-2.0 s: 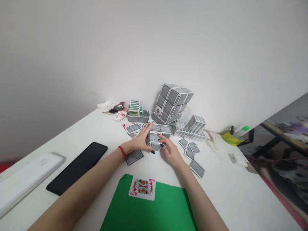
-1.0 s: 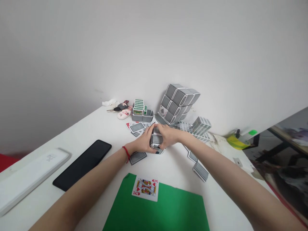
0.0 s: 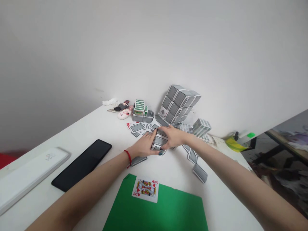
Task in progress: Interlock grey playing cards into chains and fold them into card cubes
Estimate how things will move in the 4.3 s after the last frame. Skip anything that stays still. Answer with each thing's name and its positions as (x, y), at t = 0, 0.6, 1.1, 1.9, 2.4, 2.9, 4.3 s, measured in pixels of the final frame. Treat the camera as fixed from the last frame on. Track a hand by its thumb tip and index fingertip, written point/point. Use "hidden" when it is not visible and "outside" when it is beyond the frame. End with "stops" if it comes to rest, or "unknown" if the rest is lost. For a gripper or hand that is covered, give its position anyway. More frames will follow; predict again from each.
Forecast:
grey playing-card box structure: (160, 141) (168, 141) (166, 149) stops
left hand: (160, 154)/(158, 130) (152, 137)/(155, 137) (155, 140)/(155, 131) (153, 137)/(156, 138) (158, 140)/(150, 144) (154, 141)/(149, 145) (154, 138)/(151, 148)
right hand: (163, 150)/(158, 129) (161, 139)/(171, 131) (166, 138)/(172, 133) (171, 143)/(173, 136) (170, 144)/(171, 137) (171, 143)/(172, 137) (173, 143)/(175, 138)

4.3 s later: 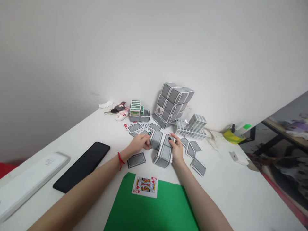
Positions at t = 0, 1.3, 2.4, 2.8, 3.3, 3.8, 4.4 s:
grey playing-card box structure: (161, 147) (158, 136) (156, 145) (151, 146) (152, 148) (155, 148) (159, 144)
left hand: (151, 136)/(148, 146) (146, 135)/(147, 128) (155, 153)/(162, 138) (155, 148)/(159, 133) (155, 142)/(161, 133) (153, 140)/(156, 143) (155, 140)/(163, 137)

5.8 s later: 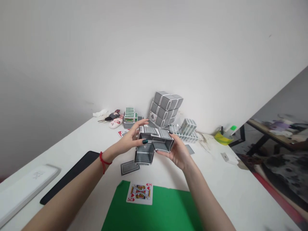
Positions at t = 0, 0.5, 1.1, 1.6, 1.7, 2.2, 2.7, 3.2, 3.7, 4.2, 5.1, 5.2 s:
grey playing-card box structure: (153, 142) (148, 151) (149, 160) (148, 162) (148, 162) (147, 163) (147, 163) (146, 164) (145, 163) (150, 157) stops
left hand: (146, 139)/(148, 121) (146, 132)/(151, 134) (143, 152)/(152, 146) (147, 152)/(149, 150) (148, 152)/(149, 152) (151, 149)/(152, 148) (150, 149)/(153, 143) (151, 149)/(152, 150) (149, 145)/(152, 146) (148, 150)/(154, 136) (146, 147)/(154, 141) (147, 147)/(154, 141)
right hand: (169, 135)/(164, 134) (164, 138)/(161, 134) (158, 147)/(157, 151) (156, 147)/(156, 152) (156, 147)/(156, 152) (157, 146)/(156, 152) (159, 144)/(159, 154) (156, 142)/(154, 153) (157, 145)/(151, 141) (167, 140)/(158, 134) (162, 143)/(159, 138) (159, 145)/(158, 140)

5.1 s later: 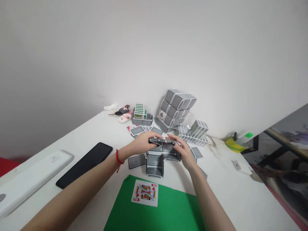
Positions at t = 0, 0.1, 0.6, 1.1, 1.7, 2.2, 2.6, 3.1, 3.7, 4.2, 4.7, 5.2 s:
grey playing-card box structure: (160, 155) (160, 155) (159, 157) (159, 158) (157, 159) (157, 159) (156, 159) (156, 160) (155, 163) (155, 165) stops
left hand: (155, 145)/(163, 140) (156, 144)/(163, 140) (155, 148)/(163, 141) (156, 146)/(163, 143) (154, 144)/(155, 145) (151, 145)/(156, 145) (149, 146)/(157, 144) (153, 148)/(158, 149) (148, 145)/(151, 150) stops
right hand: (172, 143)/(168, 137) (169, 144)/(168, 139) (167, 143)/(167, 142) (166, 144)/(166, 141) (165, 144)/(165, 141) (164, 145)/(165, 142) (163, 145)/(164, 142) (163, 144)/(163, 143) (168, 141)/(166, 141) (149, 161)/(150, 158) (151, 152)/(156, 151) (153, 151)/(152, 148)

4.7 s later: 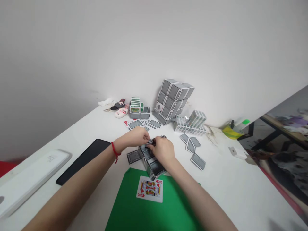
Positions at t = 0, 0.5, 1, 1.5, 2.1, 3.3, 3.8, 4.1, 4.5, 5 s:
grey playing-card box structure: (154, 158) (153, 160) (154, 161) (154, 160) (156, 161) (159, 163) (160, 164) stops
left hand: (146, 142)/(148, 145) (145, 140)/(147, 144) (147, 142)/(149, 144) (148, 141)/(150, 145) (147, 144)/(145, 148) (151, 150)/(160, 149) (154, 151)/(161, 149) (155, 151)/(160, 150) stops
right hand: (149, 145)/(155, 144) (152, 144)/(151, 141) (154, 144)/(153, 146) (154, 143)/(154, 145) (154, 143)/(154, 144) (159, 144)/(158, 146) (158, 146)/(159, 146) stops

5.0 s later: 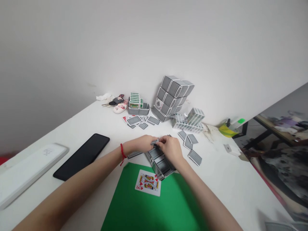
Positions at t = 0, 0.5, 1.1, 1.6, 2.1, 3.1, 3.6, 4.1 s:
grey playing-card box structure: (160, 160) (160, 160) (161, 160) (161, 160) (161, 160) (160, 161) (160, 160) (151, 159)
left hand: (153, 147)/(158, 147) (153, 148)/(158, 146) (154, 149)/(157, 147) (156, 146)/(155, 149) (156, 146)/(155, 148) (156, 145)/(153, 148) (152, 145)/(149, 146) (153, 142)/(148, 144)
right hand: (158, 143)/(158, 143) (158, 143)/(159, 143) (161, 143)/(159, 144) (160, 142)/(163, 142) (160, 144)/(165, 142) (162, 142)/(160, 142) (163, 142)/(164, 144) (160, 143)/(161, 147)

